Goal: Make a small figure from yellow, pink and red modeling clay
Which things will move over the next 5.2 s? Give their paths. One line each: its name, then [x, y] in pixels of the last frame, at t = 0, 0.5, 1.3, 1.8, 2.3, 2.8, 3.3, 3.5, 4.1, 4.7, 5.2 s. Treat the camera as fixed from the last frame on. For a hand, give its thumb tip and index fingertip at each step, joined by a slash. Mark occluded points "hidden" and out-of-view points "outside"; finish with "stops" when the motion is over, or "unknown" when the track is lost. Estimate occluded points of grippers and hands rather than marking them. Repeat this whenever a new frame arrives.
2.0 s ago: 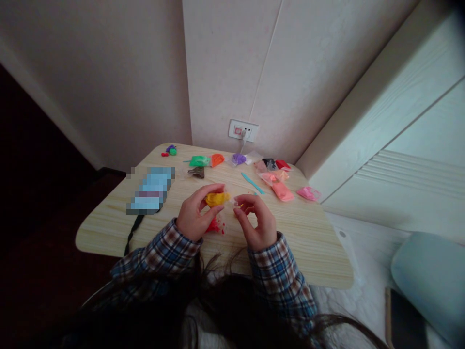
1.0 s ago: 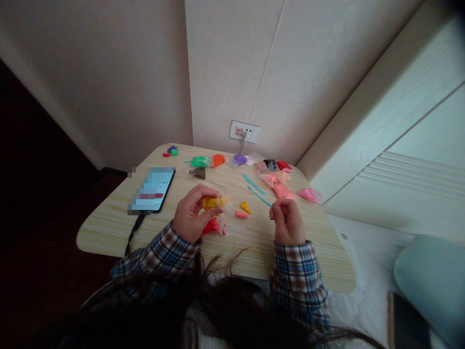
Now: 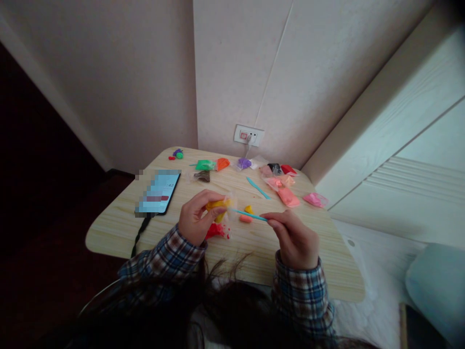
bag of yellow clay: [219, 206] [220, 207] [217, 213] [220, 219] [222, 219] [216, 209] [212, 203] [212, 205] [210, 200] [222, 217] [223, 219]
thin teal sculpting tool: [251, 215] [250, 215] [243, 211] [238, 214] [241, 212] [252, 205] [258, 210] [254, 213] [260, 210] hidden hidden
left hand: [224, 206]/[227, 202] [225, 206]/[229, 203] [220, 200]/[223, 199] [226, 204]/[228, 203] [227, 205]/[230, 204] [219, 197]/[221, 195] [213, 196]/[215, 187] [214, 201]/[218, 187] [224, 202]/[215, 194] [224, 203]/[236, 222] [231, 207]/[235, 213]
right hand: [269, 220]/[261, 219] [266, 221]/[259, 220] [254, 217]/[248, 217] [241, 218]/[232, 221] [244, 216]/[234, 217] [254, 213]/[244, 212] [262, 211]/[259, 225] [258, 213]/[256, 224] [262, 211]/[261, 219] [258, 203]/[251, 200] [233, 209]/[235, 209]

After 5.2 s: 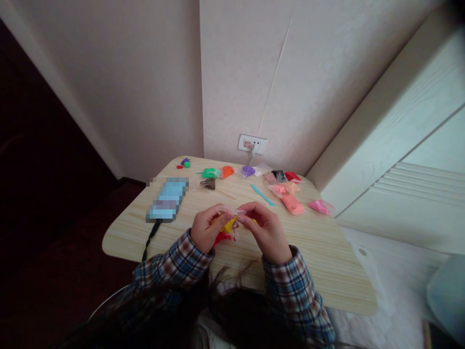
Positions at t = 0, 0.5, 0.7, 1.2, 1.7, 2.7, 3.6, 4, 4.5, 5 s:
bag of yellow clay: [229, 225] [229, 227] [228, 221] [228, 224] [217, 194] [193, 198] stops
thin teal sculpting tool: hidden [287, 240] [287, 240] [287, 240] [263, 226] [270, 210] hidden hidden hidden hidden
lump of yellow clay: [258, 217] [258, 217] [258, 217] [258, 217] [258, 217] [258, 217] [255, 203] [246, 209] [237, 204] [201, 212]
left hand: [236, 213]/[239, 219] [232, 214]/[236, 220] [228, 209]/[230, 208] [230, 212]/[230, 217] [217, 192]/[221, 190] [247, 222]/[246, 221] [240, 220]/[246, 200] [250, 217]/[249, 208] [238, 203]/[246, 199] [211, 212]/[208, 218]
right hand: [237, 215]/[239, 215] [238, 215]/[242, 219] [240, 213]/[242, 216] [234, 215]/[236, 220] [265, 222]/[267, 220] [278, 220]/[272, 215] [254, 207]/[253, 200] [247, 210]/[249, 213] [252, 207]/[240, 203] [253, 208]/[243, 209]

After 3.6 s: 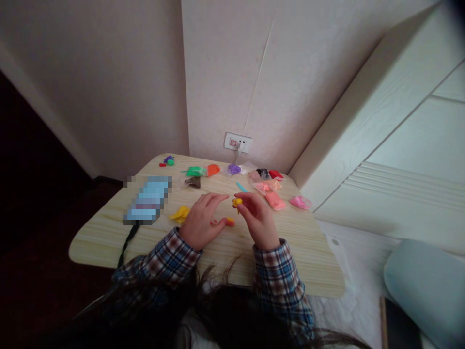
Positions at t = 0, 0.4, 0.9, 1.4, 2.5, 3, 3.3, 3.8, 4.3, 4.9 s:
lump of yellow clay: [238, 202] [227, 208] [218, 203] [183, 213] [223, 209] [220, 214] stops
left hand: [224, 219]/[230, 199] [233, 215]/[232, 206] [221, 202]/[229, 197] [194, 212]/[192, 218] [224, 206]/[233, 201] [225, 216]/[225, 210] [223, 212]/[223, 215] [229, 225]/[226, 217] [218, 210]/[218, 216] [228, 220]/[227, 216]
right hand: [238, 205]/[237, 199] [229, 208]/[232, 212] [234, 205]/[222, 202] [235, 206]/[226, 207] [223, 212]/[221, 225] [230, 212]/[223, 231] [216, 220]/[222, 232] [227, 215]/[229, 235] [223, 220]/[218, 234] [219, 220]/[222, 231]

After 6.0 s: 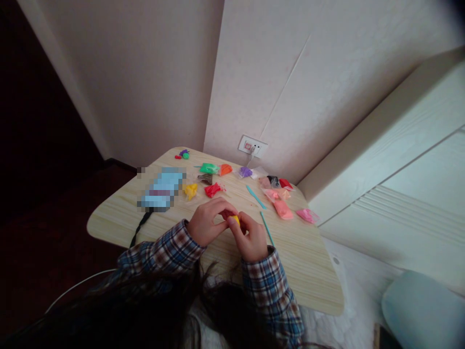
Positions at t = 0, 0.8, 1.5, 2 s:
left hand: [238, 218]/[237, 217] [244, 232]/[239, 216] [233, 208]/[235, 210] [239, 217]/[241, 211]
right hand: [227, 218]/[233, 231] [236, 215]/[235, 230] [242, 215]/[234, 229] [234, 217]/[230, 230]

